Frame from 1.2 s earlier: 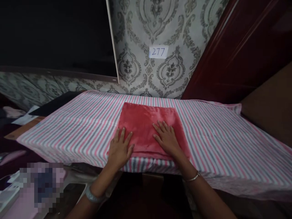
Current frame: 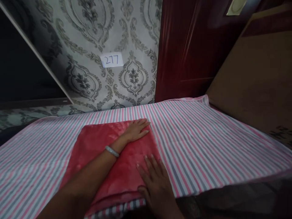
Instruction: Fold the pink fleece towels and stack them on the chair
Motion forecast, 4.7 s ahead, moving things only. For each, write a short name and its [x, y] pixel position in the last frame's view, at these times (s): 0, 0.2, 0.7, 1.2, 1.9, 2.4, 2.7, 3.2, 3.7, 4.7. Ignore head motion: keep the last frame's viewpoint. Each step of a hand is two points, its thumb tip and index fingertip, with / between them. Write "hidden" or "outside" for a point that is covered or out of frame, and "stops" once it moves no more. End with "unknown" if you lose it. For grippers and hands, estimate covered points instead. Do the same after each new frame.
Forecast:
left hand: [148, 131]/[150, 123] [148, 131]/[150, 124] [147, 132]/[148, 122] [127, 133]/[130, 125] [128, 134]/[130, 124] [106, 136]/[109, 126] [106, 138]/[109, 129] [105, 138]/[109, 128] [100, 148]/[103, 134] [118, 133]/[122, 123]
right hand: [138, 184]/[136, 165] [139, 185]/[137, 165] [141, 180]/[137, 164] [112, 195]/[105, 176] [116, 190]/[108, 175] [82, 203]/[76, 187] [80, 215]/[72, 195] [81, 213]/[73, 193] outside/[52, 209] [109, 199]/[103, 176]

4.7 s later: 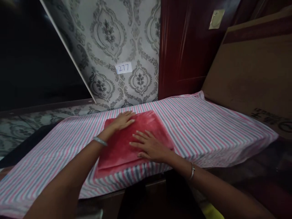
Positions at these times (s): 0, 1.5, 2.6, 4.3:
left hand: [134, 121]/[135, 114] [155, 121]/[155, 114] [123, 133]/[121, 125] [100, 162]/[97, 147]
right hand: [136, 157]/[129, 145] [151, 151]/[148, 139] [155, 150]/[150, 140] unknown

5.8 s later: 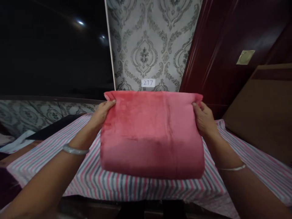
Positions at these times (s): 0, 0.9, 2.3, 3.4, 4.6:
folded pink fleece towel: [153, 134] [148, 147] stops
left hand: [117, 102]/[117, 106] [138, 128]/[135, 126] [147, 130]/[146, 128] [142, 156]/[142, 143] [147, 180]/[149, 158]
right hand: [190, 104]/[187, 107] [156, 129]/[156, 127] [150, 131]/[149, 127] [155, 155]/[153, 144] [151, 173]/[149, 158]

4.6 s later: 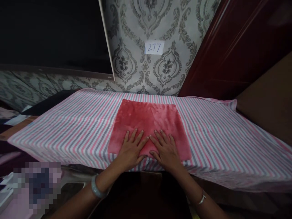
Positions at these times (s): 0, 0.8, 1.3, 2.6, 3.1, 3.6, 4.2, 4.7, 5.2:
folded pink fleece towel: [150, 127] [150, 127] [150, 127] [157, 99] [149, 125] stops
left hand: [146, 155]/[148, 137] [115, 149]/[123, 135] [108, 137]/[116, 124] [111, 95]/[114, 96] [126, 107]/[126, 111] [127, 109]/[120, 103] [141, 113]/[137, 106] [138, 109]/[134, 100] [122, 120]/[116, 114]
right hand: [150, 150]/[149, 136] [183, 154]/[180, 138] [185, 149]/[183, 134] [200, 97]/[191, 98] [177, 111]/[172, 115] [174, 114]/[178, 109] [162, 112]/[164, 108] [170, 116]/[175, 109] [176, 122]/[175, 119]

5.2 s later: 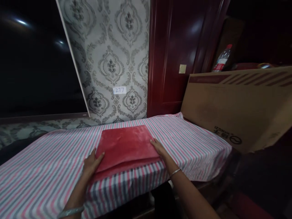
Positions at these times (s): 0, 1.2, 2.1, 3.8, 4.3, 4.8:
folded pink fleece towel: [127, 148] [127, 148] [125, 150] [144, 138] [135, 143] [127, 147]
left hand: [103, 152]/[96, 149] [97, 155]/[95, 153] [105, 143]/[102, 140] unknown
right hand: [149, 139]/[149, 138] [154, 143]/[151, 139] [147, 134]/[143, 133] [158, 140]/[159, 129] unknown

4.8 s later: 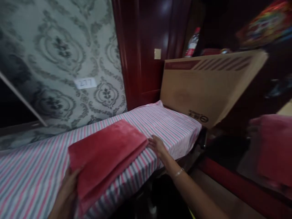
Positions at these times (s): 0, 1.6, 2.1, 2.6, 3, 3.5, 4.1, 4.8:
folded pink fleece towel: [106, 155] [111, 167] [114, 166] [109, 154] [113, 156] [113, 157] [113, 157] [118, 158]
left hand: [85, 160]/[83, 157] [80, 152]/[77, 145] [102, 140]/[99, 147] [90, 130]/[88, 131] [112, 143]/[109, 134] [117, 151]/[114, 140] [134, 175]/[131, 157] [85, 178]/[86, 167]
right hand: [151, 135]/[151, 134] [129, 162]/[132, 152] [130, 155]/[133, 148] [127, 144]/[128, 137] [130, 148]/[130, 142] [137, 142]/[142, 133] [125, 139]/[124, 132] [132, 141]/[136, 131]

